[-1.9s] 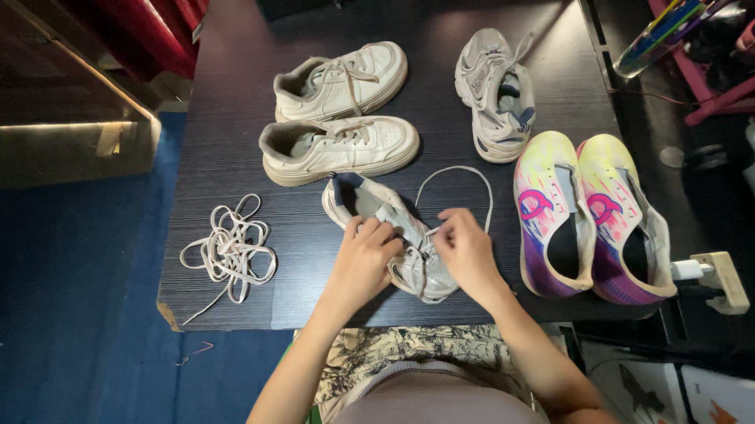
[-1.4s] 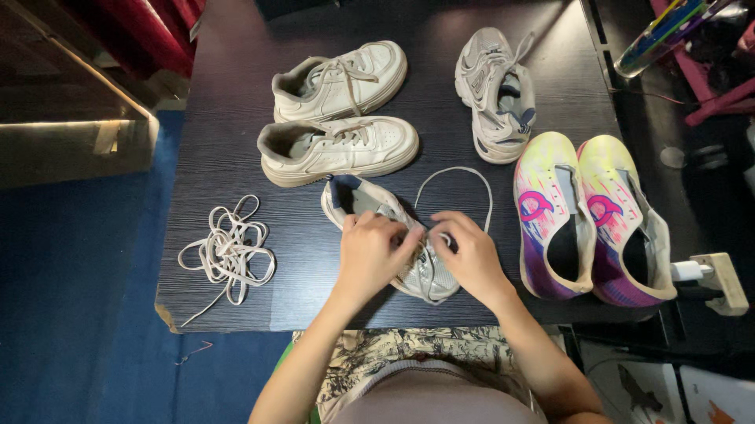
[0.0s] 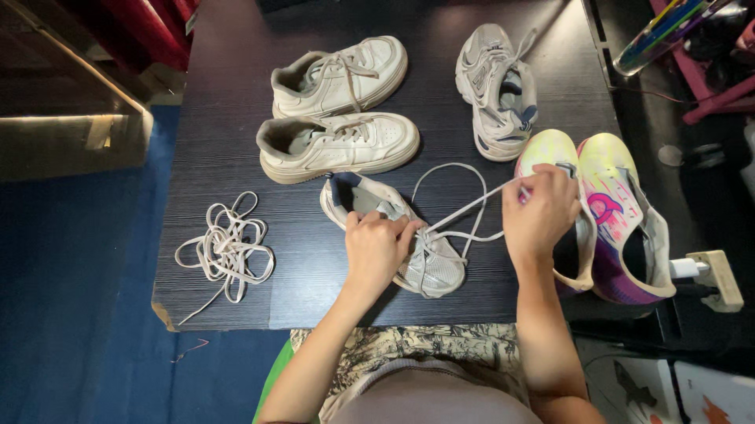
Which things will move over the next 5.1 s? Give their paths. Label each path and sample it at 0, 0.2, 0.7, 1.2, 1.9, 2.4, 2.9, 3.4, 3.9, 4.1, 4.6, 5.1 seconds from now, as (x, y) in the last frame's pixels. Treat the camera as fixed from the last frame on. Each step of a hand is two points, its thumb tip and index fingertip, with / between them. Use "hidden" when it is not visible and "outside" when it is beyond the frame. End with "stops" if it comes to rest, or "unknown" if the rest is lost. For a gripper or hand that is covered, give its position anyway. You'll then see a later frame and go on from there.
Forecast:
white shoelace: (460, 214) (441, 218) (468, 208) (450, 189) (451, 210) (442, 214) (440, 220) stops
left hand: (421, 223)/(406, 230) (421, 223)/(406, 230) (420, 224)/(405, 230) (421, 221)/(406, 229) (398, 250)/(394, 240) (401, 260)/(395, 239) (401, 259)/(393, 240) (402, 242)/(393, 231) stops
right hand: (508, 183)/(516, 182) (456, 220)/(453, 201) (555, 166)/(556, 167) (451, 226)/(450, 216) (412, 261)/(416, 254) (426, 267)/(422, 259) (426, 278)/(428, 271) (426, 282)/(428, 272) (417, 283)/(422, 277) (428, 301)/(439, 296) (414, 309)/(422, 305) (406, 269)/(414, 264)

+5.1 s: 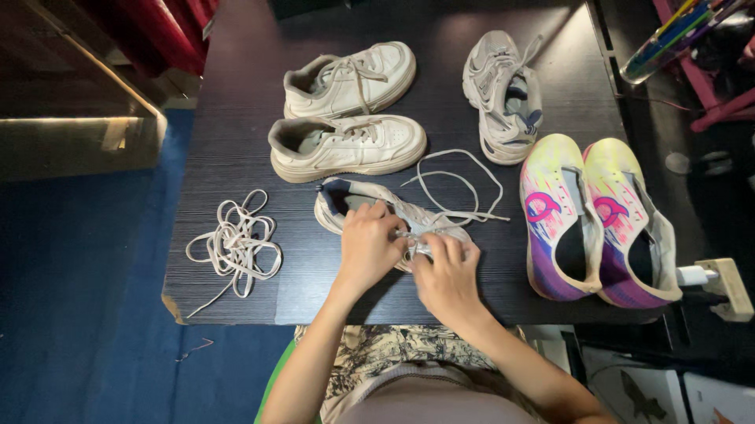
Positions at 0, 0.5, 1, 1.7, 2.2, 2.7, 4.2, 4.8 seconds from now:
white shoelace: (441, 218) (442, 216) (443, 217) (427, 242) (425, 239) stops
left hand: (409, 242)/(402, 231) (412, 241)/(402, 230) (414, 241)/(401, 235) (412, 237)/(400, 232) (411, 237)/(398, 231) (411, 240)/(399, 234) (398, 261)/(402, 249) (419, 266)/(403, 246)
right hand: (411, 269)/(419, 263) (399, 278)/(424, 268) (406, 257)/(422, 255) (431, 298)/(416, 282) (405, 318)/(411, 319) (405, 268)/(415, 279) (437, 249)/(420, 245) (435, 254)/(424, 245)

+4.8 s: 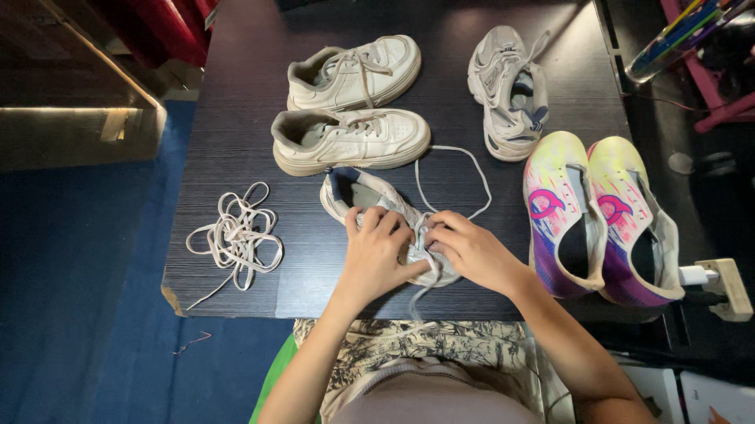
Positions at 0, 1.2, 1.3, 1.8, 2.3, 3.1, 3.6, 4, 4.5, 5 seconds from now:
white shoelace: (425, 233) (426, 231) (425, 228) (423, 237) (428, 246) (426, 249) (431, 244) (430, 243) (434, 247) (434, 272)
left hand: (423, 261)/(408, 240) (422, 268)/(421, 213) (424, 269)/(420, 214) (424, 265)/(421, 213) (425, 268)/(421, 218) (421, 261)/(423, 213) (431, 249)/(421, 202) stops
right hand: (440, 249)/(429, 240) (438, 234)/(433, 229) (437, 225)/(433, 222) (432, 252)/(427, 246) (436, 261)/(431, 257) (425, 281)/(426, 272) (432, 293)/(440, 289) (431, 273)/(434, 266) (427, 283)/(446, 275) (430, 313)/(449, 305)

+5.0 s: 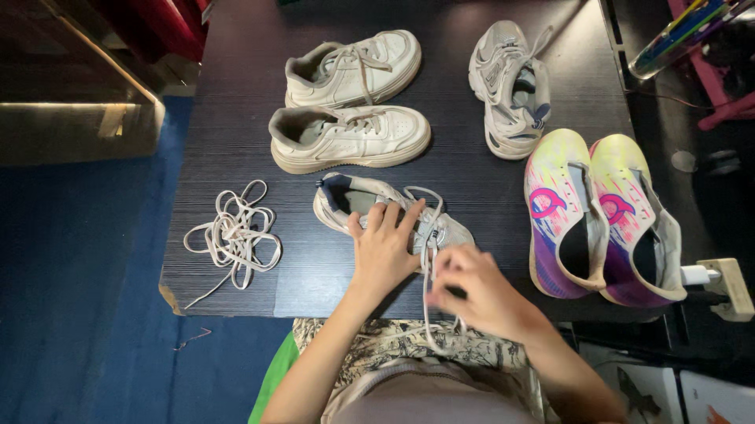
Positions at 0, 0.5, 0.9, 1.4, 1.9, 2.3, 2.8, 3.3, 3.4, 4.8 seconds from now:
white and gray running shoe with navy trim: (394, 221) (394, 220) (394, 221) (392, 220) (385, 227) (379, 231) stops
white shoelace: (432, 271) (432, 292) (423, 294) (465, 318) (433, 289) (420, 274) (423, 258) (434, 223) (430, 231) (436, 214)
left hand: (434, 249)/(420, 201) (435, 253)/(420, 202) (423, 246)/(420, 201) (440, 239)/(414, 193) (423, 265)/(408, 220) (419, 274)/(406, 226) (413, 272)/(406, 226) (421, 270)/(407, 224) stops
right hand: (428, 312)/(447, 304) (439, 374)/(448, 364) (421, 270)/(431, 268) (506, 361)/(522, 361) (444, 240)/(425, 230) (424, 247)/(418, 240) (441, 221)/(438, 219) (489, 173)/(498, 166) (449, 207)/(452, 209) (433, 218)/(430, 217)

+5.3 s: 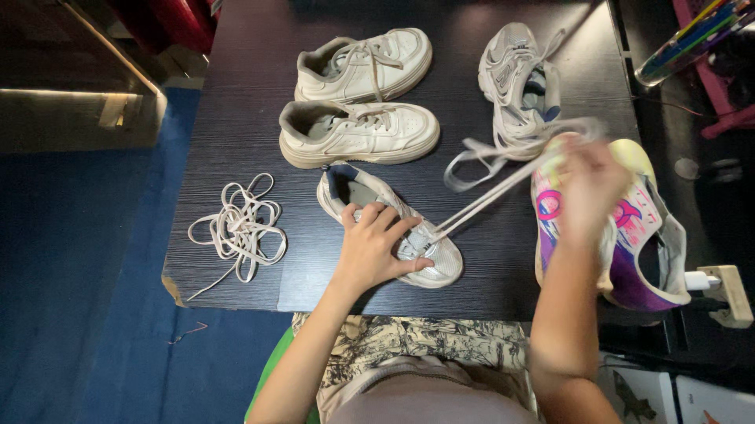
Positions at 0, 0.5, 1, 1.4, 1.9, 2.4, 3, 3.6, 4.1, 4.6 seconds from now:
white and gray running shoe with navy trim: (390, 227) (387, 226) (373, 230) (373, 230) (376, 226) (375, 223) (403, 212) (457, 220) (629, 175) (675, 47)
white shoelace: (507, 171) (559, 164) (457, 284) (389, 226) (178, 80) (232, 113) (242, 122) stops
white and gray running shoe with navy trim: (520, 92) (520, 92) (520, 92) (520, 92) (520, 92) (520, 92) (520, 92) (520, 92) (520, 92) (513, 75)
left hand: (430, 266)/(415, 221) (438, 261)/(413, 198) (465, 305)/(475, 299) (331, 250)/(362, 256) (110, 26)/(124, 7) (241, 131)/(237, 128) (361, 196)/(355, 183) (457, 267)/(438, 267) (603, 335)/(608, 311) (570, 155)/(581, 100)
right hand: (558, 145)/(558, 152) (570, 148)/(567, 148) (466, 313)/(466, 295) (434, 261)/(430, 236) (396, 277)/(403, 232) (395, 278)/(403, 234) (444, 252)/(441, 217) (450, 294)/(463, 250) (623, 240)/(639, 205) (715, 37)/(711, 24)

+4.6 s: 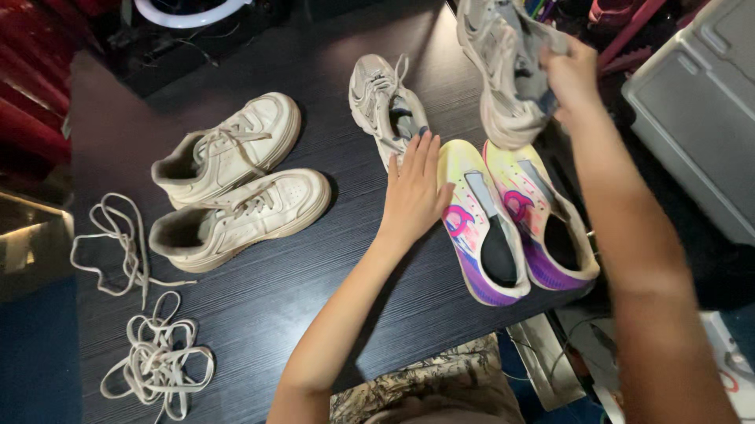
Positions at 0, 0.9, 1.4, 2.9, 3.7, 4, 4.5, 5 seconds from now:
white and gray running shoe with navy trim: (510, 65) (470, 83) (443, 102) (429, 114) stops
white and gray running shoe with navy trim: (390, 115) (398, 174) (376, 229) (364, 291) (368, 293) (363, 289) stops
left hand: (449, 186)/(436, 139) (423, 231)/(437, 199) (399, 300)/(396, 256) (339, 289)/(334, 289) (332, 309)/(328, 297) (340, 313)/(340, 296) (365, 311)/(359, 297) (360, 326)/(356, 299)
right hand: (540, 47)/(534, 37) (491, 64)/(488, 56) (457, 76)/(464, 66) (367, 305)/(364, 264) (390, 286)/(382, 258) (382, 290)/(378, 270) (377, 305)/(378, 272) (378, 307)/(376, 275)

